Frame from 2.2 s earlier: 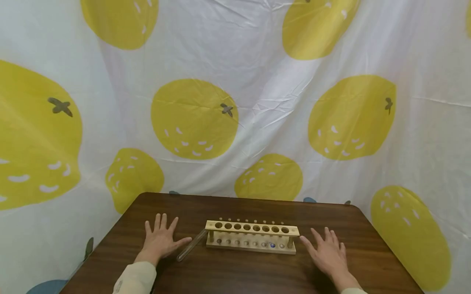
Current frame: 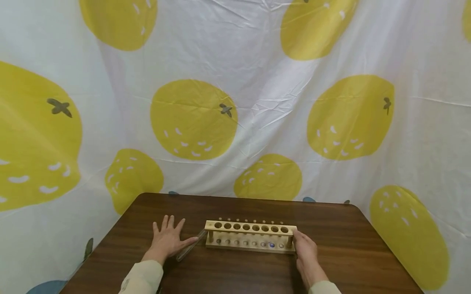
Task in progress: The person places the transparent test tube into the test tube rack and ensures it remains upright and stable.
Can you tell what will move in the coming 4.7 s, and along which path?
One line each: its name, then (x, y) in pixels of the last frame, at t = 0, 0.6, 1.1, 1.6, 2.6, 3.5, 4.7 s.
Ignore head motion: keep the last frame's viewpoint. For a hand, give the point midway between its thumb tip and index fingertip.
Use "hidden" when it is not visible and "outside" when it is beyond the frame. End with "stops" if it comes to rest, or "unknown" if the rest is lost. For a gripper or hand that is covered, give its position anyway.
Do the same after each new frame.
transparent test tube: (191, 245) (191, 245) (191, 245) (191, 245) (193, 243) (193, 227) (192, 209)
left hand: (195, 223) (198, 221) (200, 222) (202, 225) (205, 230) (199, 225) (201, 200)

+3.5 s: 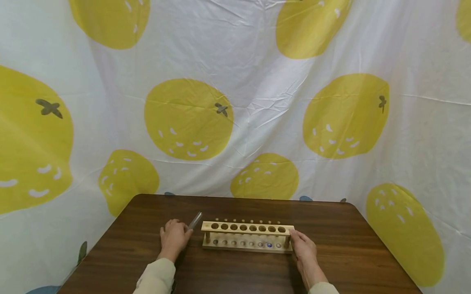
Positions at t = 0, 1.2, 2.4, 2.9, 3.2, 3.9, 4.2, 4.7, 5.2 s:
transparent test tube: (190, 228) (188, 210) (208, 201) (213, 203) (214, 206) (212, 217) stops
left hand: (195, 226) (197, 201) (215, 192) (218, 197) (219, 200) (218, 209) (218, 211) (219, 214) (219, 215)

